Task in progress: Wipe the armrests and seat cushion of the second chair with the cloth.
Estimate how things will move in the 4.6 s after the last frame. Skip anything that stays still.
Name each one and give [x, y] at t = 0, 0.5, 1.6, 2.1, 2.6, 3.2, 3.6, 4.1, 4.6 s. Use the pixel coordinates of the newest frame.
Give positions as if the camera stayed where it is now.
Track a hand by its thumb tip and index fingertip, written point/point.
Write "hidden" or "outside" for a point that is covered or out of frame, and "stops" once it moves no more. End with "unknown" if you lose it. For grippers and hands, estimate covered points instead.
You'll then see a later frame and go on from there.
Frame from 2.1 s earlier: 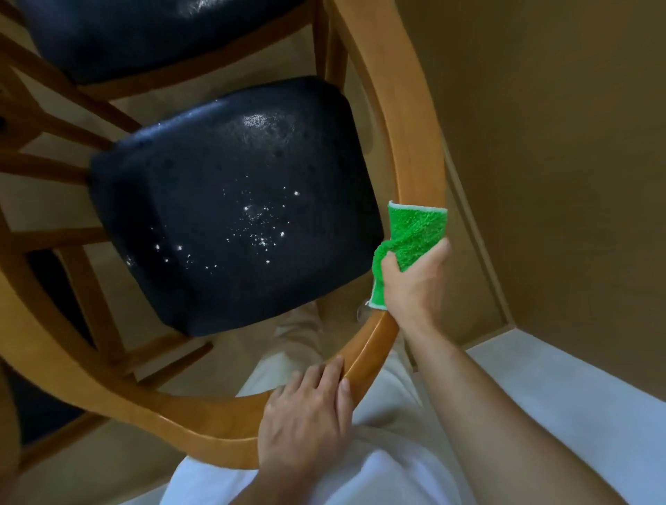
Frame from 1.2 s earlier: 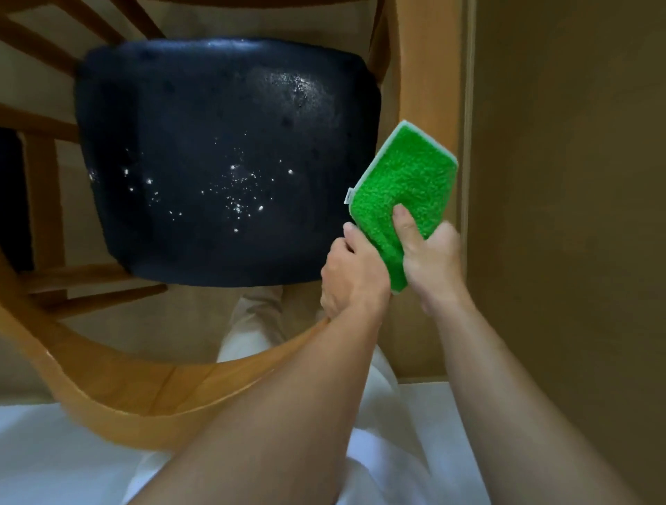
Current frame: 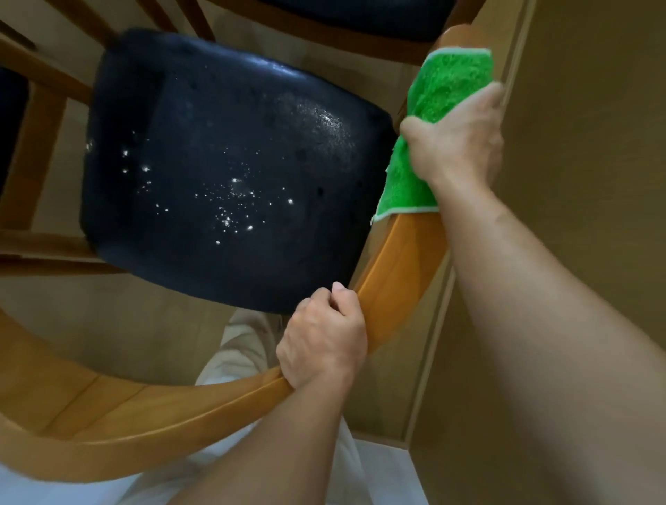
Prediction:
green cleaning cloth: [433, 117] [397, 240] [306, 162] [234, 229] [260, 148] [245, 129] [228, 250] [196, 138] [169, 171]
left hand: [332, 284]/[343, 313] [333, 289]/[336, 314] [225, 248]/[242, 252] [167, 251]/[87, 213] [172, 263]/[87, 207] [173, 261]/[75, 205] [171, 258]/[75, 206] [174, 260]/[75, 206] [173, 263]/[80, 208]
right hand: [411, 111]/[479, 87] [367, 247]/[456, 215] [278, 161]/[301, 133] [195, 260]/[217, 219] [234, 168]/[243, 130] [221, 145]/[232, 108] [212, 280]/[201, 245] [173, 160]/[172, 123] [148, 196]/[141, 168]

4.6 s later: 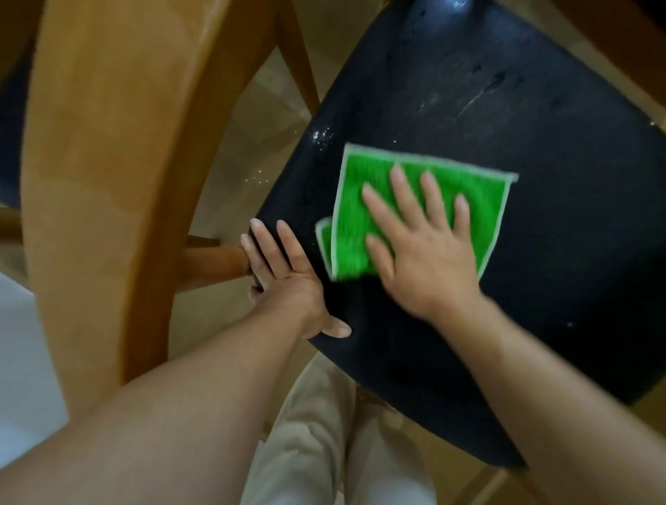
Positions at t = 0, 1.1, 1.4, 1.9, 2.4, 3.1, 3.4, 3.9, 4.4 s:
green cleaning cloth: [414, 213] [333, 180] [426, 46] [343, 158] [484, 49] [480, 31] [587, 123] [469, 130] [594, 187]
right hand: [368, 237]/[368, 189] [290, 204]/[274, 173] [379, 58]/[377, 20] [321, 184]/[304, 152] [445, 34]/outside [461, 32]/outside [575, 130]/[606, 102] [424, 149]/[453, 95] [554, 209]/[589, 163]

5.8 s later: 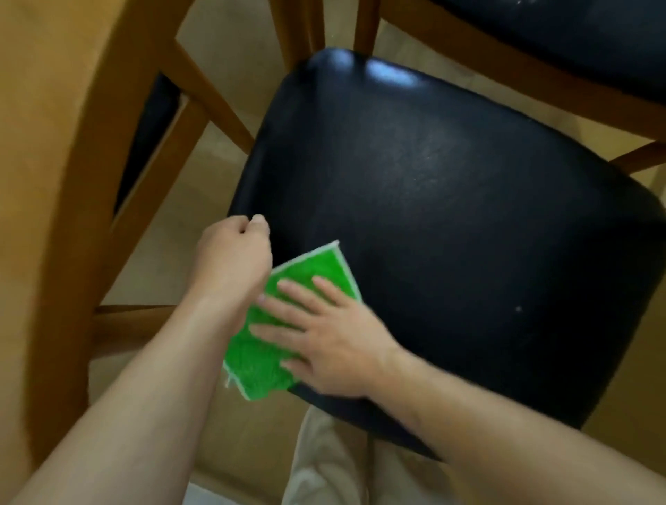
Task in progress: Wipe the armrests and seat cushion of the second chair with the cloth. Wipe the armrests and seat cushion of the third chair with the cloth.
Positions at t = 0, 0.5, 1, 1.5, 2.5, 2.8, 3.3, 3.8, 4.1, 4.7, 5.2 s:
green cleaning cloth: [291, 318] [552, 282] [611, 259] [636, 257] hidden hidden hidden outside outside outside outside
left hand: [255, 209]/[267, 237] [413, 265]/[387, 225] [482, 322]/[459, 291] [648, 235]/[641, 267] unknown
right hand: [289, 356]/[258, 319] [515, 286]/[569, 262] [610, 264]/[665, 252] [633, 262]/[623, 292] unknown

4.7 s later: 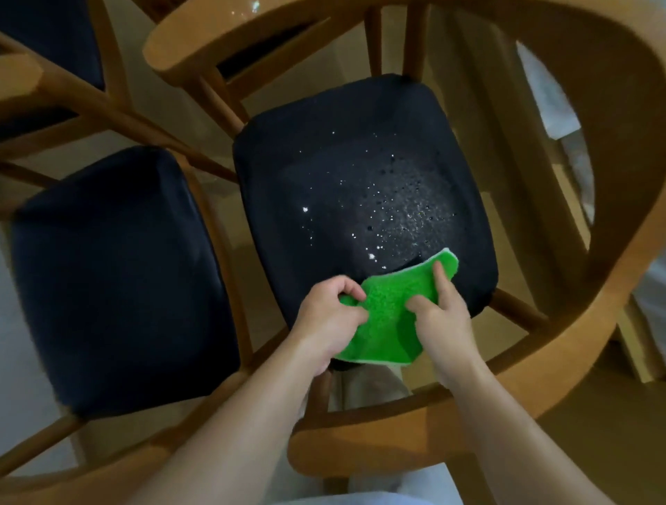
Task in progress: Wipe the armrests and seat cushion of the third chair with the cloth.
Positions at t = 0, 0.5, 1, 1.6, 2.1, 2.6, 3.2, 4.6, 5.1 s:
green cleaning cloth: [392, 314] [366, 260] [406, 201] [370, 192] [325, 246] [356, 120] [330, 124] [356, 252] [432, 189]
left hand: [366, 311]/[366, 299] [328, 277]/[332, 258] [285, 238]/[265, 220] [273, 238]/[255, 225] [268, 257]/[257, 227] [291, 261]/[255, 228] [303, 273]/[251, 240] [298, 278]/[246, 237] [306, 274]/[248, 235]
right hand: [411, 295]/[435, 255] [353, 259]/[379, 227] [376, 189]/[399, 162] [339, 191]/[346, 160] [292, 266]/[289, 235] [327, 108]/[338, 82] [307, 121]/[310, 93] [332, 259]/[346, 229] [420, 179]/[445, 158]

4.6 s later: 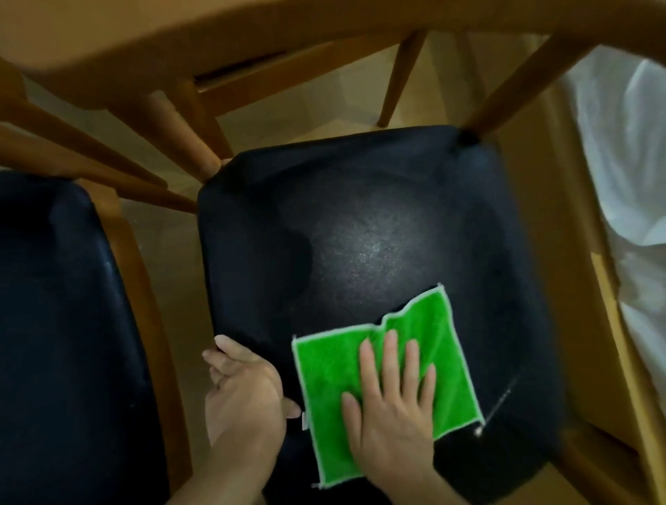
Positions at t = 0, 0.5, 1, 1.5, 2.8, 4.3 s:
green cleaning cloth: [383, 383] [496, 298] [430, 430] [461, 435] outside outside
left hand: [286, 407]/[207, 337] [298, 398]/[210, 330] [296, 399]/[216, 322] [348, 438]/[326, 372] outside outside
right hand: [346, 390]/[368, 340] [483, 283]/[515, 256] [412, 411]/[462, 392] [460, 427]/[497, 424] outside outside

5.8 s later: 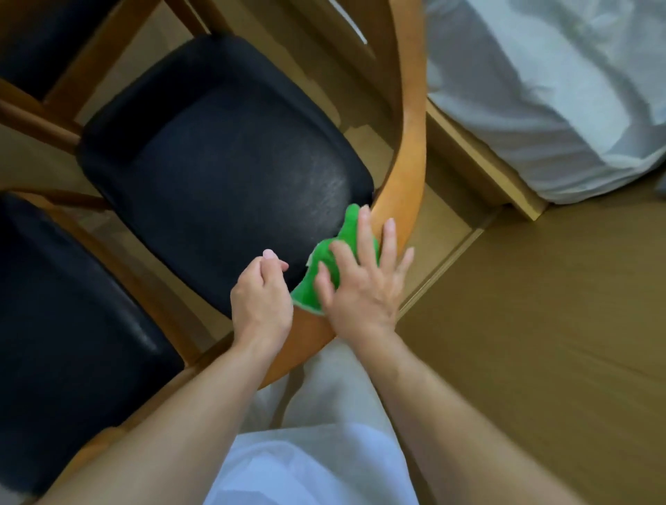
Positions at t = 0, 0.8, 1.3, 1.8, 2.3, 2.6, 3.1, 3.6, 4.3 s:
green cleaning cloth: [335, 264] [395, 182] [390, 69] [394, 125] outside outside outside outside outside
left hand: [263, 252]/[289, 264] [333, 210]/[340, 232] [342, 219]/[356, 241] [335, 231]/[342, 250] [366, 147]/[380, 168] [368, 152]/[384, 172] [373, 148]/[388, 169] [374, 148]/[392, 171] [366, 163]/[387, 170]
right hand: [324, 267]/[332, 251] [370, 198]/[436, 193] [382, 92]/[455, 27] [383, 154]/[431, 120] outside [366, 23]/outside [360, 13]/outside [373, 41]/outside outside

